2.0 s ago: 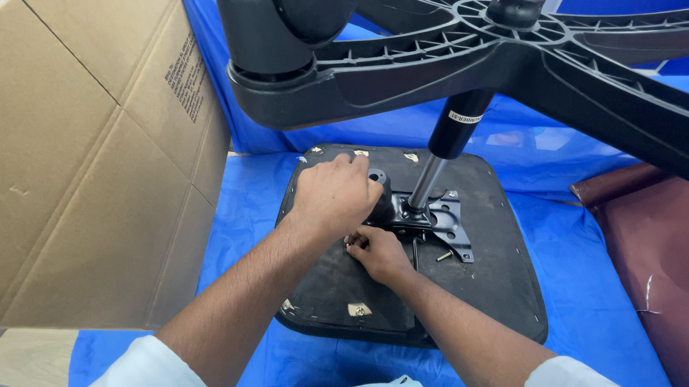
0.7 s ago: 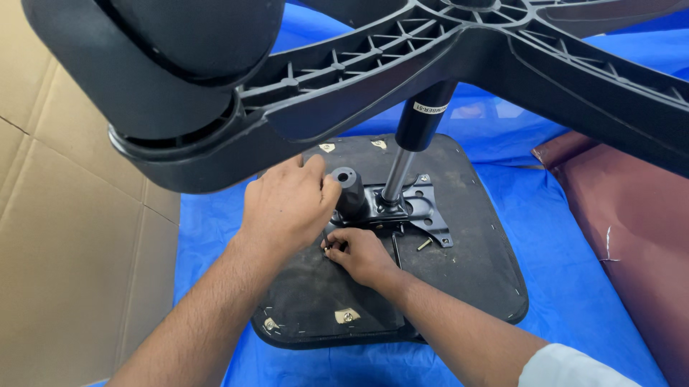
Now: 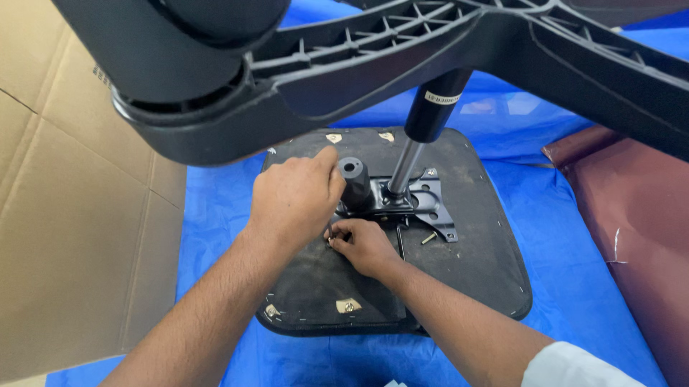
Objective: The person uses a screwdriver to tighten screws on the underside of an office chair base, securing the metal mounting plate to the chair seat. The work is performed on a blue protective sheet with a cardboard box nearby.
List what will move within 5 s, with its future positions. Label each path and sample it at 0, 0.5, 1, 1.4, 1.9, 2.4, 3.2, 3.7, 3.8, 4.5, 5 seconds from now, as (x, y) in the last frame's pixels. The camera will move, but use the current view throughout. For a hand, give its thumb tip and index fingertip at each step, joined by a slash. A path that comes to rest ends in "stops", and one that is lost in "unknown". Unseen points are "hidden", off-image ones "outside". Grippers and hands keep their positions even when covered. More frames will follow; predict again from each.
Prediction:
left hand: (335, 171)/(324, 177) (333, 172)/(318, 178) (341, 170)/(326, 171) (339, 176)/(322, 176) (347, 170)/(330, 161) (358, 174)/(343, 178) (345, 175)/(331, 174) (351, 177)/(339, 177) (353, 176)/(341, 183) (357, 171)/(341, 169) (349, 176)/(336, 180)

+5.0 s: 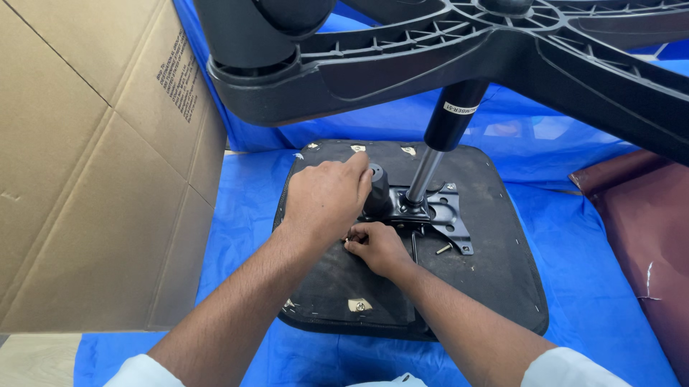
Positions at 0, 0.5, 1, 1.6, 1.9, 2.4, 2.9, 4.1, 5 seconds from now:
left hand: (365, 175)/(352, 179) (360, 171)/(349, 176) (362, 171)/(348, 174) (358, 171)/(347, 166) (354, 170)/(345, 173) (356, 172)/(343, 180) (361, 170)/(348, 178) (358, 170)/(342, 177) (359, 168)/(344, 169)

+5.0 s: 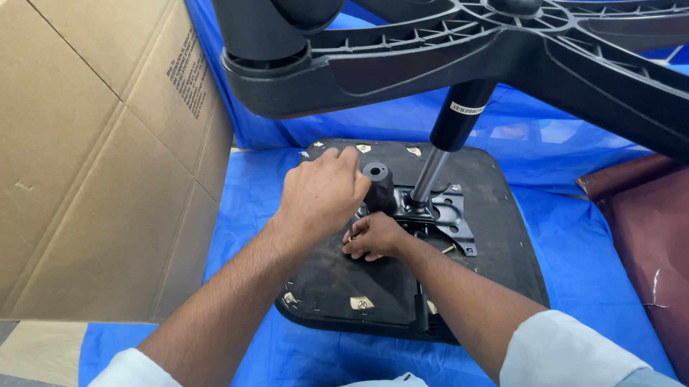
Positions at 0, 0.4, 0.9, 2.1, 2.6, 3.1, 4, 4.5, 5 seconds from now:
screwdriver with silver cap: (351, 220) (350, 219) (350, 219) (351, 221) (350, 198) (362, 197) (354, 200) stops
left hand: (362, 168)/(348, 168) (364, 169)/(350, 167) (360, 174)/(344, 176) (366, 172)/(352, 177) (374, 172)/(372, 162) (364, 172)/(375, 167) (371, 173)/(361, 175) (370, 172)/(370, 174) (354, 168)/(364, 154)

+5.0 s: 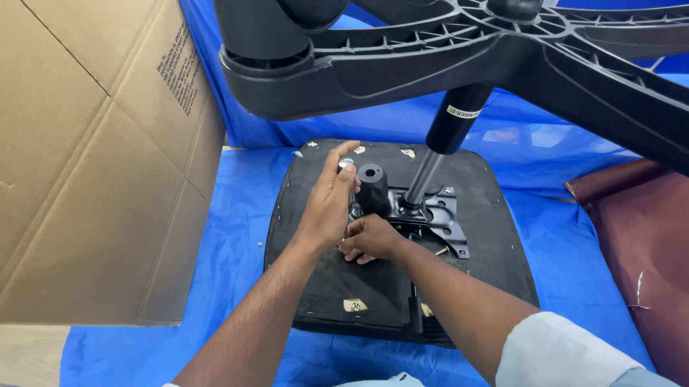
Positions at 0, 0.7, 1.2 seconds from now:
left hand: (350, 168)/(361, 154) (364, 165)/(369, 161) (364, 165)/(375, 169)

